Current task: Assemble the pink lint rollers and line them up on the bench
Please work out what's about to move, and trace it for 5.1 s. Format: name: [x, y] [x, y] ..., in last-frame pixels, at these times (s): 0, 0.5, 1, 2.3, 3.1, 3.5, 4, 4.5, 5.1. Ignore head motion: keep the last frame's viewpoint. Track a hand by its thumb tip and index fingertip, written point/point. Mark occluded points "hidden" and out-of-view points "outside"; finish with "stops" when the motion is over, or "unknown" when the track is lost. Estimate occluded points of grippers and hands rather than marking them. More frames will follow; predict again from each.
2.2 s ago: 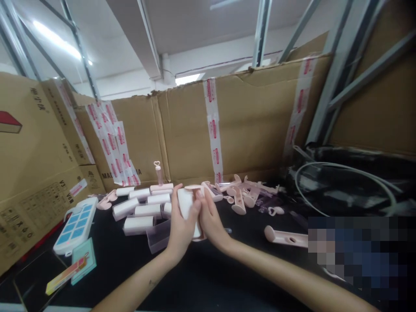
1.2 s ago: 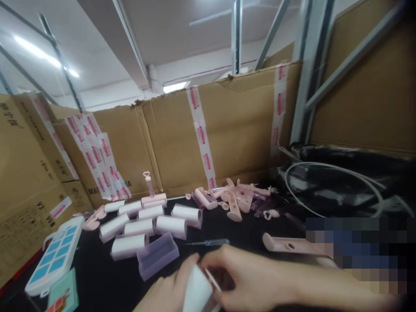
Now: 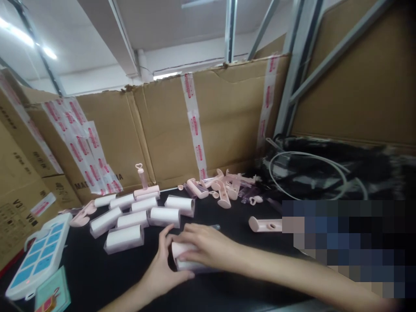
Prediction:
white adhesive roll: [190, 263] [194, 263] [193, 262] [188, 265] [186, 274] [181, 283] [187, 272] [190, 276] [179, 275]
pink roller frame: [190, 250] [193, 249] [191, 248] [183, 254] [186, 260] [187, 269] [186, 259] [187, 263] [183, 263]
translucent purple roller cover: [198, 269] [197, 270] [196, 270] [193, 272] [189, 281] [182, 291] [190, 280] [192, 282] [182, 281]
translucent pink handle tube: hidden hidden hidden [191, 228] [189, 235] [189, 241] [188, 242] [187, 244] [179, 242]
left hand: [189, 271]/[172, 225] [182, 275]/[186, 246] [181, 274]/[180, 235] [182, 279]/[178, 238] [176, 284]/[178, 231] [169, 274]/[188, 242] [177, 293]/[171, 235] [197, 224]/[201, 229] [163, 214]/[193, 245]
right hand: [181, 263]/[172, 242] [217, 181]/[213, 181] [227, 177]/[229, 174] [183, 241]/[185, 226] [182, 252]/[182, 240] [182, 259]/[183, 247] [215, 210]/[199, 198] [212, 194]/[206, 190] [182, 217]/[181, 213]

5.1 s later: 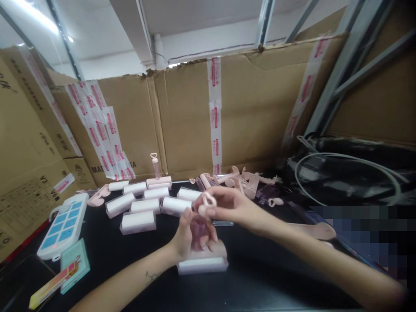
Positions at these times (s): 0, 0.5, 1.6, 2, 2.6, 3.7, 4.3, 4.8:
white adhesive roll: [202, 263] [202, 263] [204, 265] [204, 266] [192, 194] [176, 181] stops
pink roller frame: [207, 252] [207, 252] [209, 254] [209, 254] [193, 183] [176, 175] stops
translucent purple roller cover: [203, 270] [203, 269] [204, 272] [204, 272] [192, 201] [176, 184] stops
translucent pink handle tube: [199, 232] [198, 235] [201, 239] [200, 237] [195, 165] [175, 164] stops
pink heart-loop cap: [207, 205] [202, 211] [205, 214] [201, 211] [199, 141] [174, 152] stops
white adhesive roll: [138, 220] [138, 220] [138, 220] [138, 220] [138, 220] [142, 227] [189, 221] [239, 214]
translucent purple roller cover: [138, 228] [138, 228] [138, 228] [138, 228] [138, 228] [143, 234] [213, 202] [230, 187]
left hand: [184, 203]/[213, 237] [180, 208]/[211, 235] [195, 210]/[213, 218] [195, 207]/[206, 225] [154, 207]/[153, 199] [132, 248]/[136, 223] [211, 221]/[226, 210] [216, 205]/[244, 200]
right hand: [205, 208]/[202, 204] [193, 221]/[193, 219] [185, 218]/[166, 214] [183, 218]/[171, 223] [190, 151]/[185, 153] [205, 234]/[189, 223] [225, 195]/[213, 200] [229, 195]/[224, 196]

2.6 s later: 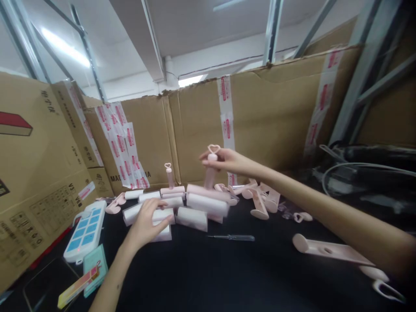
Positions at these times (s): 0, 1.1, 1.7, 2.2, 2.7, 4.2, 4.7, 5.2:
white adhesive roll: [207, 205] [189, 191] stops
pink roller frame: [208, 193] [189, 185] stops
translucent purple roller cover: [207, 212] [189, 195] stops
translucent pink handle tube: [210, 176] [188, 175] stops
pink heart-loop cap: [213, 153] [187, 163] stops
white adhesive roll: [159, 231] [158, 236] [206, 232] [260, 228] [259, 227] [194, 216] [207, 224] [201, 216]
translucent purple roller cover: [160, 237] [159, 244] [231, 213] [247, 198] [204, 248] [210, 253] stops
left hand: [171, 216]/[169, 208] [148, 257]/[151, 232] [229, 233]/[245, 223] [234, 216]/[264, 213] [192, 261]/[187, 231] [186, 210]/[194, 210] [190, 211]/[206, 222] [189, 210]/[203, 214]
right hand: [205, 162]/[200, 164] [224, 245]/[207, 233] [243, 207]/[230, 212] [246, 207]/[241, 208] [245, 215]/[235, 210] [200, 223]/[190, 195] [204, 220]/[207, 228] [202, 204]/[195, 203]

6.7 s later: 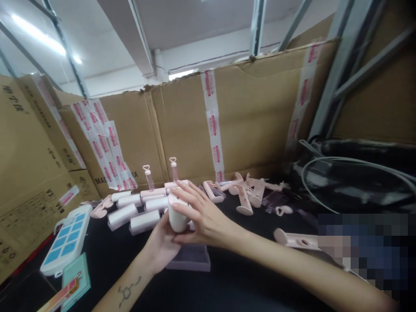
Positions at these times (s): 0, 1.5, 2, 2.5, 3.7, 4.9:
white adhesive roll: [178, 214] [303, 206] [216, 221] [205, 232] [194, 220] outside
pink roller frame: hidden [225, 190] [184, 222] [194, 244] [191, 232] outside
left hand: [178, 210]/[184, 205] [237, 197]/[221, 180] [182, 195]/[193, 192] [180, 209]/[187, 206] [176, 205]/[177, 197] outside/[203, 300]
right hand: [176, 236]/[172, 201] [306, 214]/[292, 188] [227, 249]/[206, 196] [220, 264]/[198, 208] [222, 230]/[202, 225] unknown

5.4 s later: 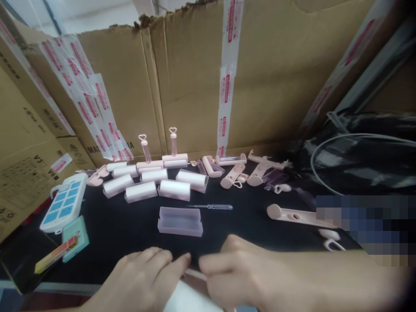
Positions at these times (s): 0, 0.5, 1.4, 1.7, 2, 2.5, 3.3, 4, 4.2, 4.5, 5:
white adhesive roll: [187, 300] [186, 227] [182, 225] [180, 228] [191, 236] [192, 236] [190, 234] [190, 235] [191, 236] [195, 241] [199, 248]
translucent purple roller cover: [180, 222] [183, 226] [190, 233] [190, 237] [190, 241] [192, 239] [190, 239] [190, 239] [190, 240] [195, 249] [199, 256]
pink roller frame: [197, 279] [210, 224] [174, 210] [175, 217] [192, 225] [192, 224] [191, 223] [188, 226] [189, 226] [199, 229] [205, 237]
translucent pink handle tube: hidden hidden hidden hidden hidden hidden [203, 188] [187, 209] [189, 207] [193, 207] [191, 210]
left hand: [166, 276]/[188, 257] [187, 236]/[191, 213] [179, 236]/[173, 202] [180, 237]/[177, 210] [179, 241]/[179, 212] [177, 239]/[180, 212] [179, 241]/[179, 213] [180, 240]/[179, 215] [180, 250]/[176, 206] [203, 235]/[198, 182] [172, 184]/[202, 214]
right hand: outside [195, 261]/[184, 196] [174, 219]/[165, 201] [174, 224]/[165, 212] [197, 190]/[186, 186] [249, 159]/[243, 162] [203, 180]/[200, 170] [184, 215]/[182, 211] [189, 222]/[183, 202] [194, 152]/[194, 154] [188, 157]/[190, 156]

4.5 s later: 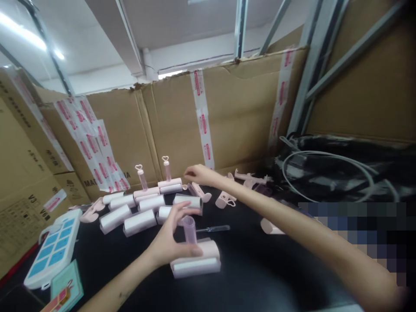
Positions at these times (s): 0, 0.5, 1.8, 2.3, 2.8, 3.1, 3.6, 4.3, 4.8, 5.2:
white adhesive roll: [196, 265] [201, 273] [195, 274] [196, 276] [192, 276] [193, 274] [194, 275] [191, 271] stops
translucent purple roller cover: [197, 272] [201, 279] [195, 280] [196, 283] [193, 283] [193, 281] [194, 282] [191, 277] [190, 278] [189, 280]
pink roller frame: [198, 252] [205, 259] [198, 260] [200, 262] [196, 262] [197, 261] [198, 262] [195, 259] stops
translucent pink handle tube: [190, 231] [189, 234] [190, 246] [192, 245] [188, 244] [190, 244] [190, 244] [189, 241] hidden hidden
pink heart-loop cap: [185, 186] [185, 184] [183, 215] [186, 218] [181, 215] [185, 215] [190, 216] [187, 212] [187, 222] [185, 209]
left hand: [202, 256]/[191, 206] [170, 211]/[200, 237] [187, 213]/[196, 232] [187, 222]/[197, 234] [176, 222]/[195, 231] [174, 219]/[194, 242] [176, 217]/[201, 225] [185, 210]/[199, 223] [184, 224]/[200, 227] [182, 215]/[200, 223]
right hand: [185, 179]/[186, 180] [181, 183]/[182, 182] [176, 222]/[170, 238] [177, 228]/[172, 242] [169, 222]/[162, 235] [169, 233]/[169, 243] [169, 222]/[162, 239] [168, 225]/[169, 243] [169, 238]/[173, 249] [166, 232]/[174, 244]

